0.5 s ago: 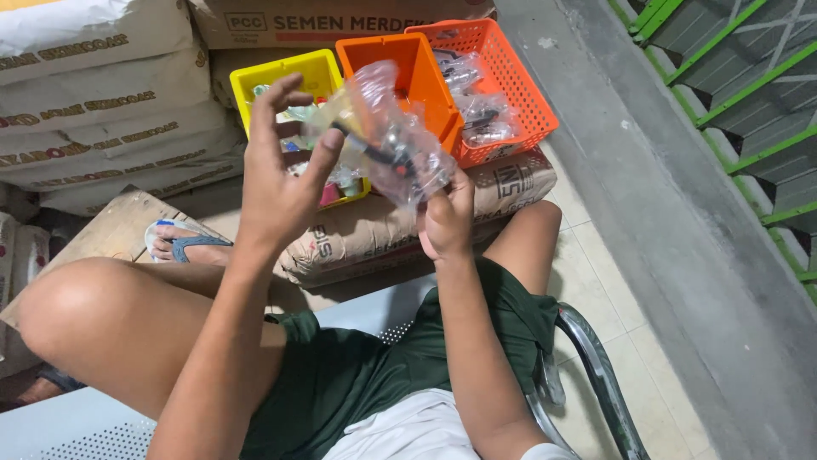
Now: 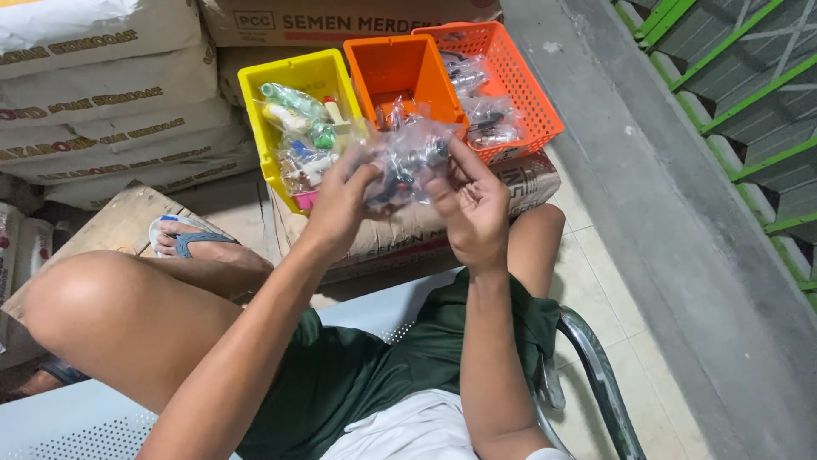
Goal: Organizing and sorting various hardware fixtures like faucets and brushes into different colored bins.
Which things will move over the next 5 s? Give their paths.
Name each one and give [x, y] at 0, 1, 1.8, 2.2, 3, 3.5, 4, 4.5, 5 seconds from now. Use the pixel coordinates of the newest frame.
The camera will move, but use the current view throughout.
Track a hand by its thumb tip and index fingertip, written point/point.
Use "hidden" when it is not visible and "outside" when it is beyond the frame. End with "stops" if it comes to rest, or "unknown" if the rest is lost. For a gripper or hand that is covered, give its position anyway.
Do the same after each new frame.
dark faucet in clear plastic bag: [408, 162] [408, 209] [390, 182] [407, 179] [410, 183] [422, 176] [402, 192] [510, 75] [491, 114]
left hand: [381, 164]/[387, 146] [412, 188]/[415, 183] [377, 149]/[381, 149] [401, 179]/[400, 174] [395, 164]/[380, 151] [414, 185]/[406, 166] [397, 169]/[384, 158] [337, 121]/[307, 92] [334, 125]/[301, 91]
right hand: [427, 180]/[430, 132] [419, 170]/[411, 175] [389, 186]/[385, 139] [400, 192]/[393, 142] [397, 197]/[392, 147] [414, 192]/[411, 142] [393, 189]/[386, 157] [544, 73]/[554, 77] [506, 97]/[515, 101]

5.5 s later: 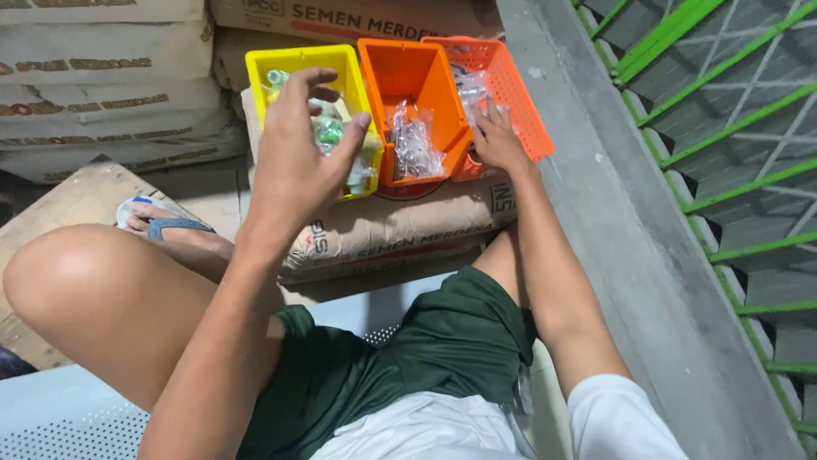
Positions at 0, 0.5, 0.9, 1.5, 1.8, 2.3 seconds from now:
paintbrush with red-tipped handle: [348, 121] [348, 121] [348, 121] [345, 126] [419, 66] [420, 144]
left hand: [366, 120]/[334, 83] [303, 75]/[275, 40] [286, 85]/[260, 63] [318, 161]/[290, 127] [314, 172]/[307, 142] [327, 144]/[320, 128]
right hand: [472, 127]/[474, 108] [365, 106]/[359, 90] [317, 166]/[305, 109] [360, 155]/[354, 137] [438, 108]/[435, 99] [420, 161]/[420, 144]

